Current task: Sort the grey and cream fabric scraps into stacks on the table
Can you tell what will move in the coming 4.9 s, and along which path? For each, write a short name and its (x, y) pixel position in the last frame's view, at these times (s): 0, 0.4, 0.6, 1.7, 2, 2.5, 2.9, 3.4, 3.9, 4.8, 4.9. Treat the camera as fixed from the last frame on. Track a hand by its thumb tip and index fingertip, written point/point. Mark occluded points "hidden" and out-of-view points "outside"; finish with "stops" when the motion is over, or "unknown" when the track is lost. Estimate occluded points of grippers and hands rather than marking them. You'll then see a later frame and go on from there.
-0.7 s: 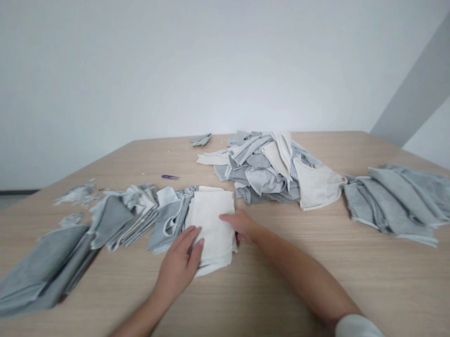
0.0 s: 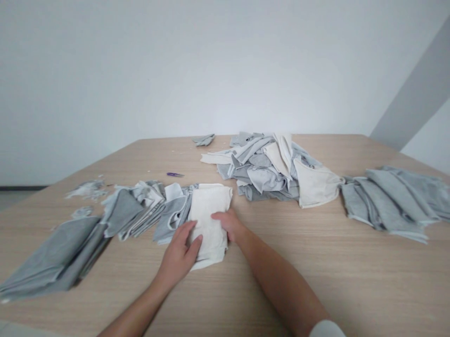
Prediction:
stack of cream fabric: (210, 223) (248, 227) (276, 237) (408, 188) (411, 188) (416, 189) stops
long cream fabric piece: (316, 183) (316, 183) (316, 183) (316, 183) (316, 183) (316, 183) (316, 183) (316, 181) (310, 186) (304, 222) (298, 213)
left hand: (201, 237)/(198, 223) (211, 247)/(208, 228) (225, 255)/(225, 234) unknown
right hand: (210, 218)/(209, 211) (252, 219)/(249, 211) (281, 228)/(275, 217) (415, 183)/(414, 190) unknown

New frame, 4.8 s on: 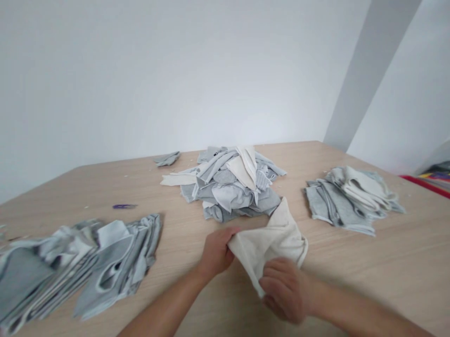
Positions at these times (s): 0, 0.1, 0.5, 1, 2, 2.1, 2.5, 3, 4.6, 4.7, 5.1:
long cream fabric piece: (271, 243) (263, 235) (260, 190) (251, 135) (249, 198) (251, 215) (251, 224) (254, 254) (253, 257) (253, 258) (251, 260)
left hand: (232, 243)/(242, 232) (223, 230)/(233, 219) (209, 156)/(213, 153) (191, 90)/(193, 90) unknown
right hand: (261, 294)/(263, 296) (267, 269)/(270, 267) (287, 155)/(283, 151) (311, 63)/(308, 75) (281, 119)/(295, 125) (275, 146)/(283, 153) (275, 167)/(280, 176) (297, 285)/(293, 279) (265, 266)/(265, 240) stops

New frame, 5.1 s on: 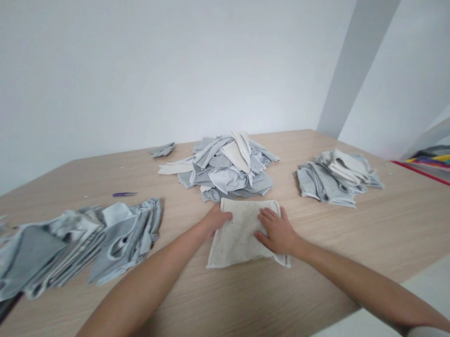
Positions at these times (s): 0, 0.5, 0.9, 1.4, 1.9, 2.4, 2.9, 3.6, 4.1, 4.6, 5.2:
long cream fabric piece: (246, 234) (245, 233) (244, 231) (268, 234) (267, 229) (273, 226) (259, 226) (269, 228) (261, 223) (279, 223) hidden
left hand: (235, 216)/(236, 211) (227, 225)/(233, 218) (225, 222)/(229, 216) (283, 209)/(274, 203) (259, 215)/(254, 217) (261, 206)/(260, 205) (252, 197)/(255, 196) (265, 257)/(273, 243) (270, 254)/(269, 235) (254, 238)/(255, 226) (252, 235)/(254, 226)
right hand: (256, 234)/(257, 217) (255, 234)/(256, 217) (253, 234)/(255, 218) (291, 203)/(279, 200) (278, 204)/(275, 204) (275, 212)/(270, 207) (262, 231)/(256, 220) (274, 217)/(267, 214) (254, 245)/(254, 218) (285, 219)/(283, 219) unknown

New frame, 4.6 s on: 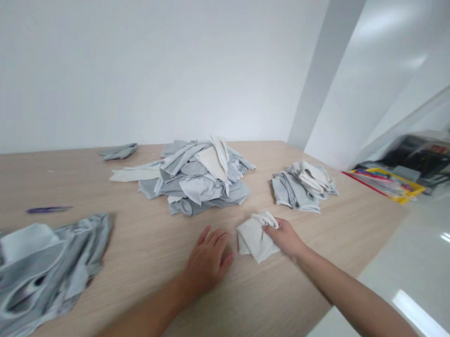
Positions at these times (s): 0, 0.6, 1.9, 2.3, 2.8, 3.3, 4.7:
long cream fabric piece: (257, 235) hidden hidden (317, 170) (313, 168) stops

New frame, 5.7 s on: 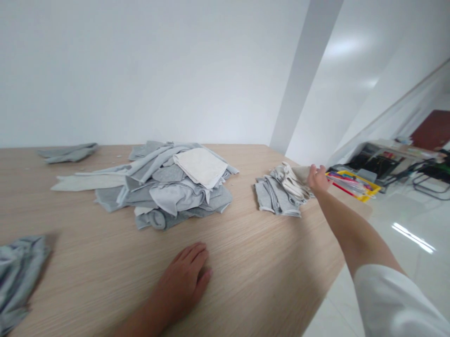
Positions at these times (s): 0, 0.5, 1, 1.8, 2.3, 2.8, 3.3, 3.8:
folded cream fabric piece: (200, 167) (200, 167) (200, 167) (200, 167) (199, 164) (197, 198) (176, 230) (173, 241)
left hand: (206, 271)/(210, 257) (207, 270)/(210, 256) (207, 270)/(210, 256) (204, 274)/(210, 259) (203, 276)/(210, 260) (194, 256)/(187, 234) (141, 229)/(136, 202) (156, 225)/(153, 221)
right hand: (313, 167)/(318, 166) (312, 180)/(316, 179) (310, 183)/(314, 182) (203, 189)/(214, 171) (204, 180)/(206, 180) (220, 168)/(215, 166) (215, 188)/(206, 186) (202, 204)/(196, 208)

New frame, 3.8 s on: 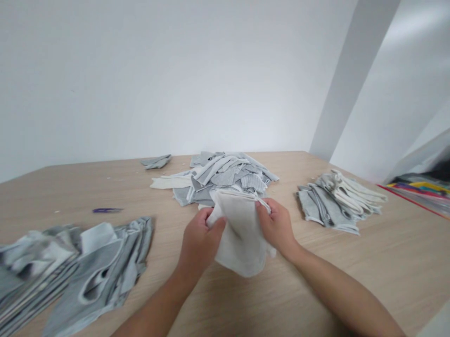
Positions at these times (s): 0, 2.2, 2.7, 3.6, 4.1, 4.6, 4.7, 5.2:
folded cream fabric piece: (240, 231) (255, 324) (253, 281) (249, 286) (265, 289) (294, 224) (294, 214) (290, 200)
left hand: (225, 217)/(221, 213) outside (229, 262)/(228, 251) (231, 262)/(229, 247) (237, 265)/(233, 248) (233, 269)/(233, 248) stops
right hand: (259, 204)/(253, 207) outside/(249, 301) (281, 256)/(260, 260) (251, 274)/(256, 258) (269, 269)/(268, 270) (301, 218)/(302, 218) (299, 209)/(303, 208) (281, 212)/(286, 206)

